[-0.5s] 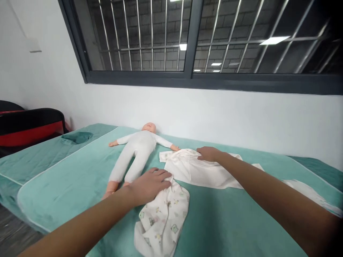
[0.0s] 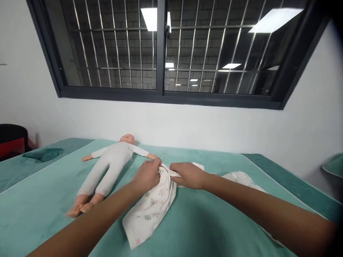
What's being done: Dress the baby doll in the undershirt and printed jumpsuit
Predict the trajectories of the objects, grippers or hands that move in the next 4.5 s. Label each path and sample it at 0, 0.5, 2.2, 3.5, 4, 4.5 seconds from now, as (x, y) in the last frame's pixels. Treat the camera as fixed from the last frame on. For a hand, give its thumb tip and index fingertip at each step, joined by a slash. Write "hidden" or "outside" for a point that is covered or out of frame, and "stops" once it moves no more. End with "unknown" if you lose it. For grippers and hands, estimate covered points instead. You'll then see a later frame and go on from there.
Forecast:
cream garment with green animal print: (152, 203) (176, 187) hidden hidden hidden hidden
white jumpsuit with teal print: (244, 182) (244, 182) (244, 182) (264, 193) (262, 196) (249, 180)
left hand: (157, 172)/(162, 167) (161, 163)/(162, 153) unknown
right hand: (173, 178)/(173, 175) (175, 182)/(169, 183) (192, 174)/(190, 175) (261, 210)/(257, 195) (267, 201)/(264, 200) (245, 139)/(244, 142)

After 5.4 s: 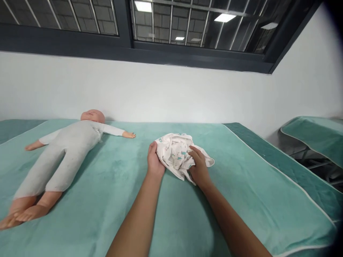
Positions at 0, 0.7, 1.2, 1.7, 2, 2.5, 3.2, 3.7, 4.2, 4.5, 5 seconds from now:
white undershirt with teal-printed sleeves: (170, 146) (158, 151) (159, 152) (145, 165) (163, 173) (159, 177) (158, 171) (158, 167) (157, 163) stops
white jumpsuit with teal print: (183, 156) (215, 169) (241, 179) stops
left hand: (158, 142)/(158, 143) (138, 146)/(129, 141) (142, 154)/(141, 148) (128, 151)/(128, 139) (141, 157)/(147, 149) (99, 145)/(108, 137) (146, 158)/(152, 154) (148, 143)/(144, 140) (148, 145)/(142, 145) (153, 148)/(150, 144) (151, 147)/(147, 139)

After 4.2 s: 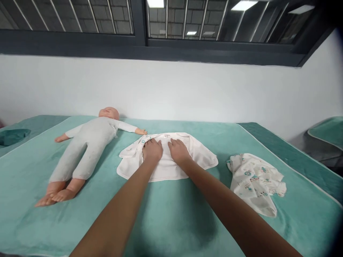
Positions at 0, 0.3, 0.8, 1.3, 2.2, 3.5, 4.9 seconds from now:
white undershirt with teal-printed sleeves: (168, 158) (167, 161) (166, 160) (166, 161) (172, 156) (172, 154) (174, 155)
left hand: (160, 140)/(154, 140) (164, 144)/(161, 139) (163, 143)/(158, 135) (161, 146)/(157, 140) (159, 145)/(159, 142) stops
right hand: (173, 146)/(170, 142) (167, 144)/(171, 140) (166, 141)/(171, 132) (165, 147)/(166, 143) (200, 146)/(200, 151) (221, 134)/(222, 134) (190, 173)/(190, 171)

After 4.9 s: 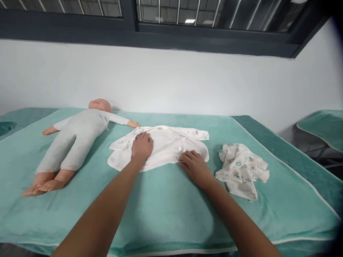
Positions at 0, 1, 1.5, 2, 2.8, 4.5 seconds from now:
white undershirt with teal-printed sleeves: (165, 147) (165, 151) (164, 150) (160, 151) (158, 151) (132, 160)
left hand: (150, 138)/(151, 136) (150, 138)/(151, 136) (150, 138)/(151, 136) (151, 139)/(151, 133) (151, 156)/(156, 154) (75, 134)/(87, 140)
right hand: (180, 164)/(180, 163) (183, 131)/(187, 134) (199, 134)/(199, 131) (169, 136)/(167, 132) (157, 143)/(161, 135) unknown

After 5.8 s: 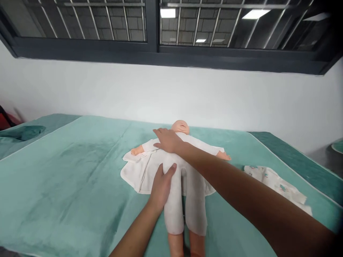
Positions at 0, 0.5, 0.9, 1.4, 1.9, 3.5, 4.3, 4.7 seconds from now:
baby doll with white cloth body: (184, 161) (182, 162) (179, 159) (179, 163) (181, 161) (184, 157) (182, 155) (182, 154)
white undershirt with teal-printed sleeves: (147, 173) (155, 175) (154, 169) (153, 168) (156, 169) (152, 164) (149, 150) (158, 145)
left hand: (176, 165)/(175, 162) (151, 152)/(153, 149) (142, 143)/(142, 148) (140, 141)/(140, 147) (150, 149)/(151, 146) (143, 151)/(136, 150) (174, 139)/(179, 139) (150, 139)/(149, 142)
right hand: (156, 143)/(155, 133) (156, 140)/(157, 140) (158, 140)/(157, 138) (162, 144)/(161, 143) (164, 138)/(162, 138) (202, 144)/(200, 147) (197, 148)/(200, 148) (200, 144)/(198, 145)

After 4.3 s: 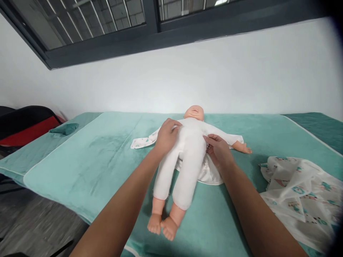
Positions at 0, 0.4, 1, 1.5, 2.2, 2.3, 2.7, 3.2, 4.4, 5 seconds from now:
white undershirt with teal-printed sleeves: (152, 141) (164, 135) (163, 137) (160, 138) (158, 136) (157, 136) (157, 138) (152, 146) (158, 150) (155, 146)
left hand: (177, 128)/(182, 128) (155, 129)/(155, 133) (154, 137)/(155, 131) (140, 140)/(146, 134) (156, 153)/(159, 143) (160, 159)/(162, 145) (158, 152)/(160, 149) (136, 165)/(139, 168) (168, 119)/(168, 122) (144, 148)/(144, 137)
right hand: (204, 137)/(208, 136) (207, 133)/(206, 134) (197, 134)/(198, 132) (199, 135)/(200, 132) (199, 136)/(197, 132) (199, 136)/(197, 133) (199, 136)/(198, 132) (194, 137)/(196, 133) (194, 139)/(195, 133) (193, 140)/(194, 136)

